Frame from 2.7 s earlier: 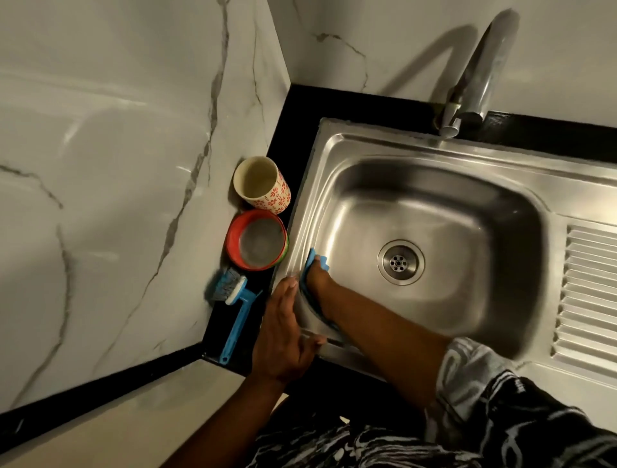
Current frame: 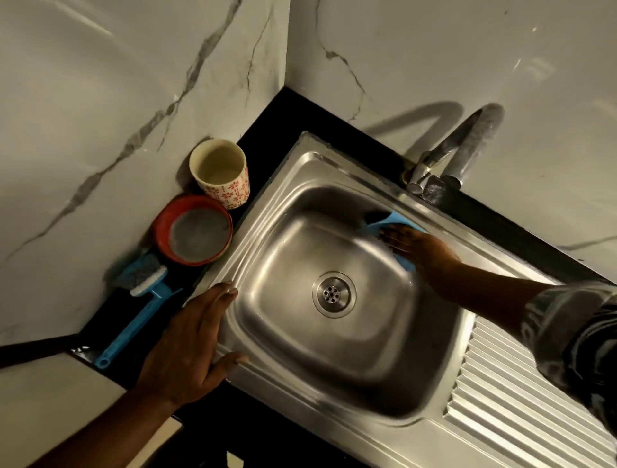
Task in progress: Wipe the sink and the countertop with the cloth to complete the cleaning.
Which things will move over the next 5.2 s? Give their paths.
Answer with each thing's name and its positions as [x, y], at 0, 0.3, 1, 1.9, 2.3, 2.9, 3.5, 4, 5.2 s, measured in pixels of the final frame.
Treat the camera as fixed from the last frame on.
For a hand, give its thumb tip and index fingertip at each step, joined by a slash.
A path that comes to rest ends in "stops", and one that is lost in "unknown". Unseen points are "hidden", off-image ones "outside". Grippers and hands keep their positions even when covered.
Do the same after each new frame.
blue cleaning cloth: hidden [426, 272] [344, 378] [388, 298] [375, 318] [285, 321] [316, 251] [284, 243] [365, 268]

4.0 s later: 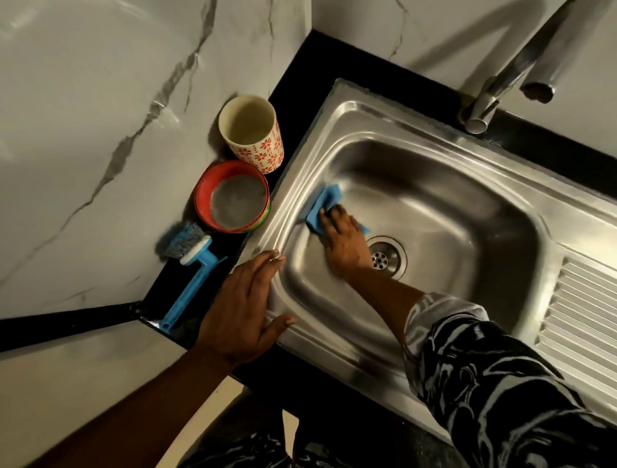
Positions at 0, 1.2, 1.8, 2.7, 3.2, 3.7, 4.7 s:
blue cleaning cloth: [326, 209] [416, 231] [365, 299] [362, 294] [435, 288] [430, 294] [422, 279]
left hand: [296, 308]/[278, 253] [295, 309]/[277, 255] [294, 312]/[278, 256] [350, 273]/[325, 203] [393, 278]/[392, 266] [433, 266]/[442, 225] [430, 223]/[405, 223]
right hand: [325, 236]/[323, 212] [422, 250]/[419, 223] [363, 301]/[371, 285] [379, 276]/[362, 253] [481, 289]/[468, 271] [451, 296]/[465, 263] [451, 274]/[459, 263]

